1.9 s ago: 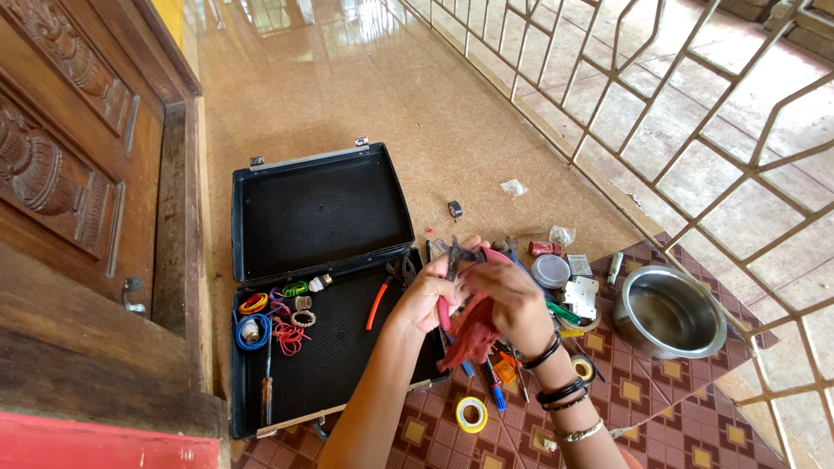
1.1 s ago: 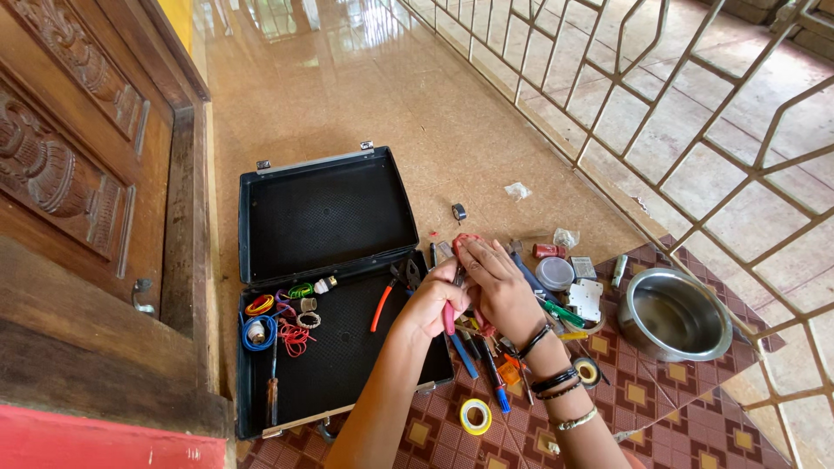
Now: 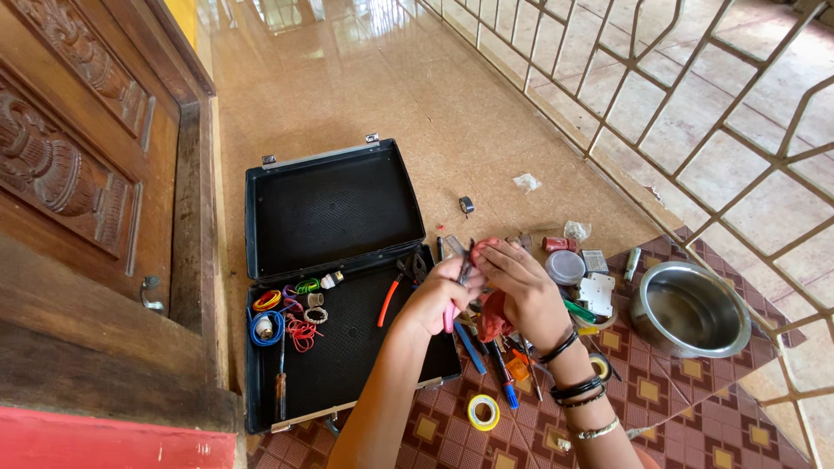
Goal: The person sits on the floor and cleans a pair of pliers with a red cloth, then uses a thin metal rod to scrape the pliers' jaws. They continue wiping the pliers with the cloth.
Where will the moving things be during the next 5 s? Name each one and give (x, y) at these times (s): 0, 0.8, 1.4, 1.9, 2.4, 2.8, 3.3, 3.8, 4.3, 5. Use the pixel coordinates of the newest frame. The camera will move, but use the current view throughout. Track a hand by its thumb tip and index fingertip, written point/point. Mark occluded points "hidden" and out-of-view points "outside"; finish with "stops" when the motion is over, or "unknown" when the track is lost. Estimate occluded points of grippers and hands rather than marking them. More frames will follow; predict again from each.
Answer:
pink-handled pliers: (460, 280) (453, 257) (467, 268) (467, 265) (467, 256) (463, 254) (464, 253) (478, 255) (473, 259) (469, 263)
red cloth: (494, 310) (527, 295) (524, 287) (534, 267) (519, 263) (518, 256) (510, 268) (519, 297) (518, 265) (513, 262)
left hand: (467, 302)/(485, 270) (456, 281)/(474, 243) (476, 261)/(463, 266) (472, 259)/(451, 275) (468, 253)/(450, 271) (467, 254)/(448, 271) (469, 255)/(451, 274) (485, 255)/(464, 274) (479, 254)/(461, 272) (477, 256)/(457, 275)
right hand: (514, 278)/(485, 251) (542, 270)/(531, 234) (502, 274)/(492, 250) (510, 257)/(506, 235) (500, 262)/(493, 238) (507, 254)/(499, 229) (495, 265)/(487, 242) (541, 256)/(545, 235) (501, 268)/(491, 241) (503, 273)/(491, 250)

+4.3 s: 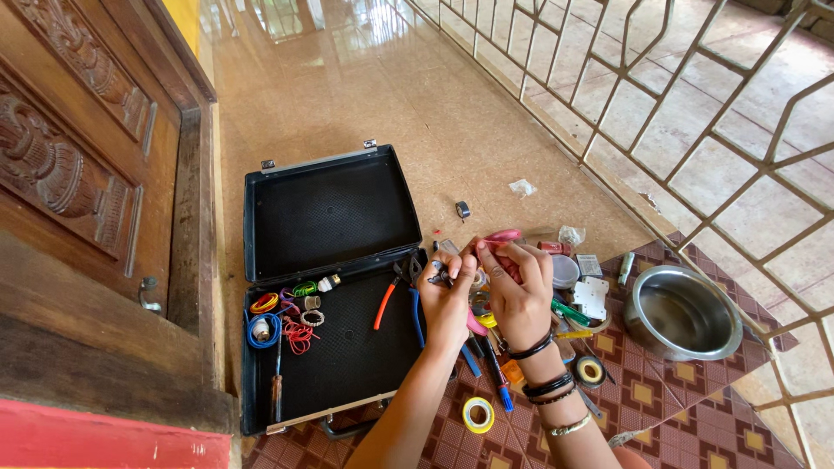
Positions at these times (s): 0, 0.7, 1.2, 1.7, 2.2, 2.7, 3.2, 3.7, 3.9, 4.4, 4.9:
pink-handled pliers: (465, 262) (462, 266) (461, 268) (463, 273) (460, 272) (462, 272) (490, 273) (469, 245) (450, 240) (436, 246) (436, 246)
red cloth: (508, 267) (504, 265) (503, 265) (502, 272) (499, 270) (499, 267) (513, 268) (496, 334) (500, 319) (484, 317) (488, 316)
left hand: (472, 258)/(454, 275) (469, 259)/(450, 278) (474, 259)/(455, 276) (470, 264)/(451, 281) (467, 262)/(449, 280) (470, 264)/(454, 277) (461, 280)/(480, 257) (470, 258)/(476, 254) (465, 252)/(469, 249) (457, 256)/(468, 256) (458, 259)/(473, 258)
right hand: (493, 270)/(482, 244) (495, 275)/(482, 253) (489, 269)/(475, 247) (485, 271)/(475, 253) (488, 271)/(474, 252) (489, 269)/(479, 245) (513, 265)/(518, 245) (499, 280)/(493, 261) (513, 273)/(506, 254) (491, 289)/(472, 257) (506, 285)/(486, 253)

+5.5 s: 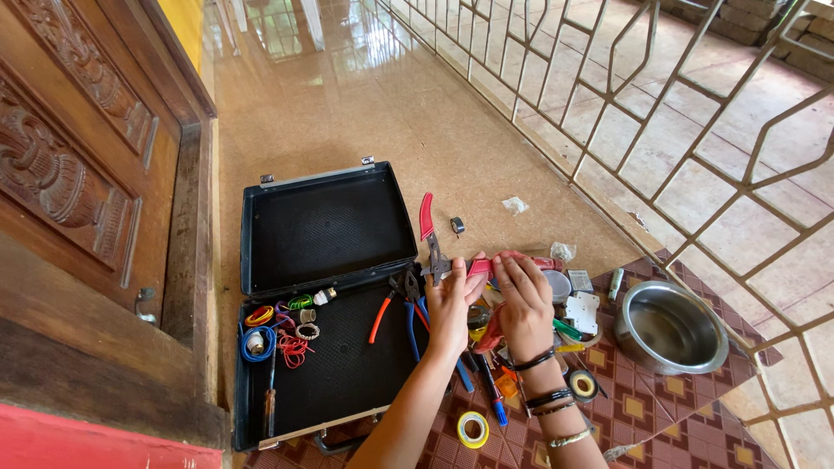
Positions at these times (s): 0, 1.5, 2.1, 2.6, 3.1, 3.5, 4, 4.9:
pink-handled pliers: (437, 255) (432, 248) (440, 247) (448, 258) (451, 267) (440, 259) (495, 258) (496, 256)
red cloth: (491, 328) (488, 346) (487, 344) (484, 349) (478, 351) (479, 351) (468, 351) (483, 341)
left hand: (459, 263)/(476, 261) (450, 262)/(454, 258) (448, 263)/(455, 263) (469, 270)/(475, 268) (464, 270)/(473, 271) (454, 263)/(463, 263) (482, 276)/(481, 255) (458, 269)/(469, 256)
right hand: (512, 288)/(496, 256) (499, 300)/(484, 266) (477, 298)/(484, 280) (498, 296)/(499, 277) (485, 296)/(480, 272) (485, 297)/(483, 276) (478, 311)/(480, 301) (492, 286)/(476, 264)

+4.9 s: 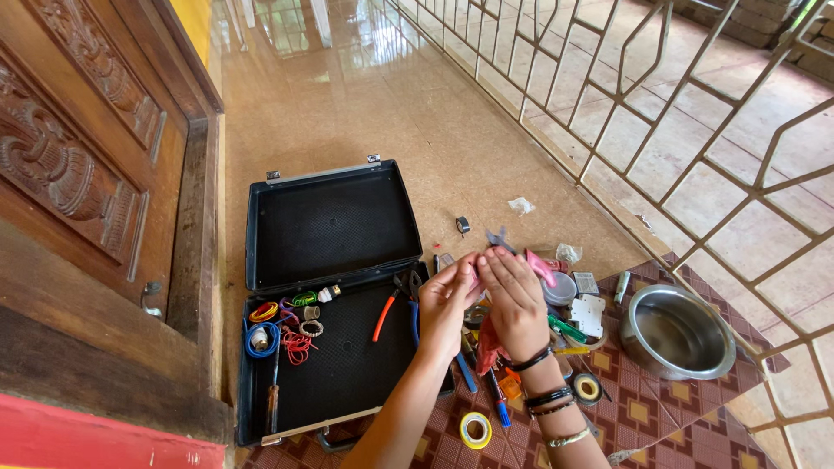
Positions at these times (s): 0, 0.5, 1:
pink-handled pliers: (503, 254) (482, 255) (456, 279)
red cloth: (489, 339) (473, 347) (542, 306)
left hand: (464, 266)/(476, 254) (454, 266)/(466, 255) (437, 264)/(464, 280)
right hand: (498, 284)/(483, 261) (485, 302)/(467, 291) (634, 255)/(626, 239)

